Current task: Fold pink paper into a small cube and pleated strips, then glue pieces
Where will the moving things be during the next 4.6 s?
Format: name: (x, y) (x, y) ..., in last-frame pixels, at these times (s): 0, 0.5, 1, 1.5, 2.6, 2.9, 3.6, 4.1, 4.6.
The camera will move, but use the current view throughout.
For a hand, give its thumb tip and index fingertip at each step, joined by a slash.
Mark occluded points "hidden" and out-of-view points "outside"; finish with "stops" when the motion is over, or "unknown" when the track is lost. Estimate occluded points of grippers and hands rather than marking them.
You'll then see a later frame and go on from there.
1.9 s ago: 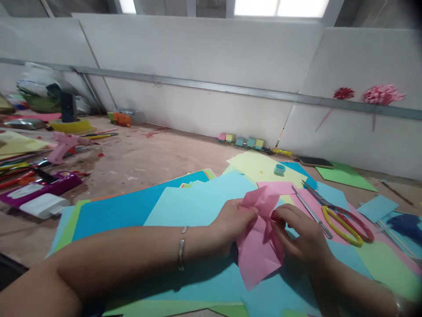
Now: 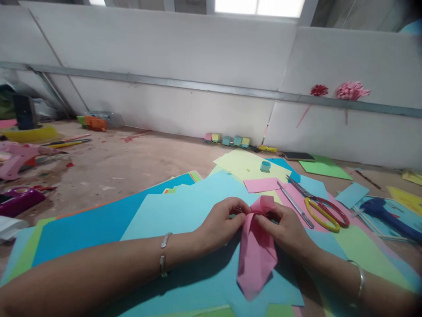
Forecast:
pink folded origami paper: (256, 247) (266, 257) (257, 264) (254, 268) (255, 269) (259, 270) (250, 271) (251, 216) (263, 207)
left hand: (250, 214)/(250, 214) (254, 207)/(265, 228) (256, 241)/(260, 241) (252, 228)/(254, 237) (248, 201)/(260, 215) (251, 208)/(259, 234) (249, 204)/(275, 245) (255, 204)/(275, 237) (268, 238)/(265, 211)
right hand: (256, 214)/(252, 216) (261, 216)/(256, 218) (258, 222)/(260, 226) (262, 228)/(249, 230) (263, 221)/(260, 232) (263, 226)/(258, 237) (266, 229)/(268, 246) (254, 223)/(266, 236) (256, 214)/(259, 231)

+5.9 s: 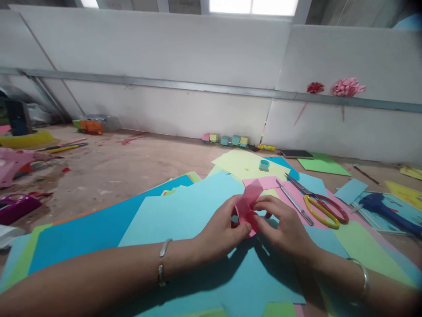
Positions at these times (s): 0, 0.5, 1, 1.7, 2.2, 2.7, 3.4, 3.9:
pink folded origami paper: (247, 206) (250, 213) (243, 220) (258, 216) (252, 212) (258, 214) (263, 217) (261, 212)
left hand: (256, 224)/(256, 206) (240, 223)/(253, 209) (245, 216)/(250, 215) (256, 226)/(248, 216) (245, 212)/(243, 211) (246, 219)/(252, 212) (251, 222)/(251, 215) (243, 216)/(252, 215)
right hand: (257, 214)/(251, 211) (259, 214)/(251, 207) (252, 228)/(248, 218) (263, 211)/(254, 209) (259, 210)/(257, 216) (262, 212)/(259, 215) (261, 213)/(253, 209) (258, 211)/(255, 212)

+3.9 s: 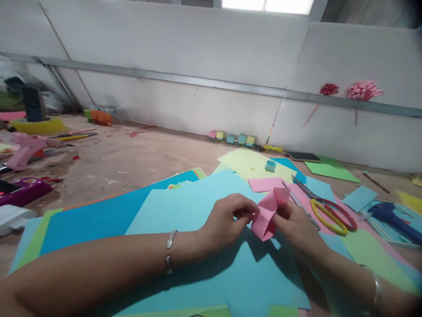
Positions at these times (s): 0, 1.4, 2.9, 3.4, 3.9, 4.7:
pink folded origami paper: (268, 213) (273, 211) (273, 216) (271, 218) (273, 224) (273, 225)
left hand: (250, 216)/(259, 215) (264, 228)/(262, 198) (267, 239)/(264, 216) (269, 243)/(266, 221) (265, 238)/(263, 224) (270, 247)/(262, 216)
right hand: (265, 212)/(262, 212) (270, 209)/(267, 207) (268, 209)/(267, 216) (264, 216)/(262, 217) (263, 224)/(262, 217) (263, 223)/(259, 211)

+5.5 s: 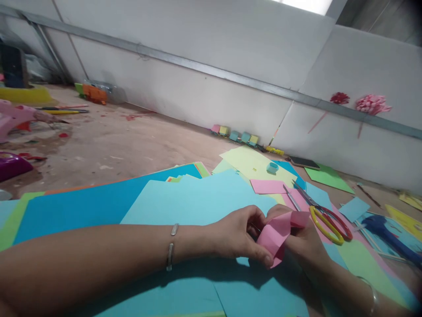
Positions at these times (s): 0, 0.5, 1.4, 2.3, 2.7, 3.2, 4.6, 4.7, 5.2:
pink folded origami paper: (278, 235) (276, 233) (277, 223) (271, 223) (274, 230) (279, 236) (279, 228) (280, 232) (271, 240)
left hand: (281, 280)/(266, 227) (281, 281)/(265, 229) (275, 244)/(267, 228) (262, 220)/(263, 222) (264, 225)/(264, 218) (263, 226)/(271, 227) (277, 216)/(278, 223) (279, 219)/(277, 229) (268, 236)/(268, 237)
right hand: (271, 234)/(268, 230) (269, 231)/(272, 232) (267, 218)/(274, 230) (269, 224)/(266, 223) (276, 227)/(270, 222) (280, 228)/(273, 228) (274, 220)/(268, 218) (277, 222)/(272, 223) (268, 236)/(257, 206)

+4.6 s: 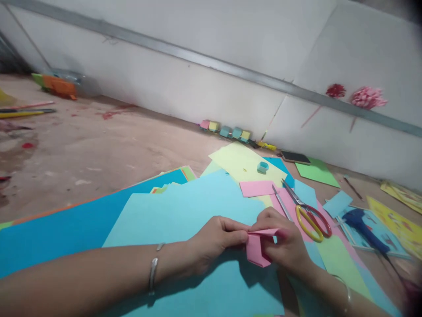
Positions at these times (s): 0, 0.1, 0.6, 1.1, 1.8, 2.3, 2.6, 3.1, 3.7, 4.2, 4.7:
pink folded origami paper: (260, 246) (260, 249) (253, 252) (236, 223) (244, 233) (246, 230) (247, 228) (244, 230) (254, 225) (254, 232) (257, 240)
left hand: (257, 237)/(260, 237) (259, 239)/(259, 243) (250, 250)/(250, 251) (238, 218)/(239, 216) (250, 228)/(246, 228) (243, 226)/(242, 230) (240, 224)/(241, 229) (240, 224)/(239, 226) (242, 224)/(251, 220) (247, 228)/(255, 238) (246, 233)/(257, 237)
right hand: (257, 236)/(249, 235) (259, 237)/(253, 240) (251, 246)/(242, 218) (273, 225)/(265, 220) (261, 234)/(254, 242) (259, 229)/(260, 234) (260, 227)/(261, 235) (258, 227)/(253, 230) (263, 219)/(255, 212) (259, 224)/(255, 212) (258, 229)/(261, 230)

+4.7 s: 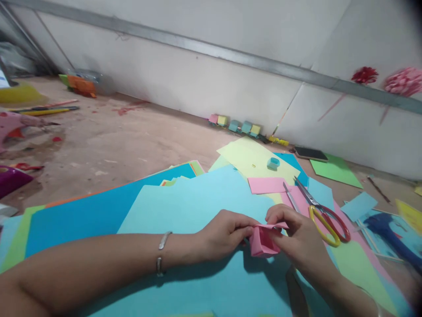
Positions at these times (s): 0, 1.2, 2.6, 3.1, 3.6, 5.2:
pink folded origami paper: (265, 240) (263, 240) (253, 239) (262, 248) (252, 241) (251, 253)
left hand: (254, 231)/(266, 236) (252, 238)/(264, 244) (247, 231)/(259, 236) (258, 236)/(260, 239) (246, 231)/(252, 236) (258, 213)/(265, 274)
right hand: (266, 228)/(270, 229) (266, 227)/(267, 237) (264, 238)/(254, 227) (266, 231)/(261, 232) (264, 233)/(261, 239) (264, 239)/(255, 245)

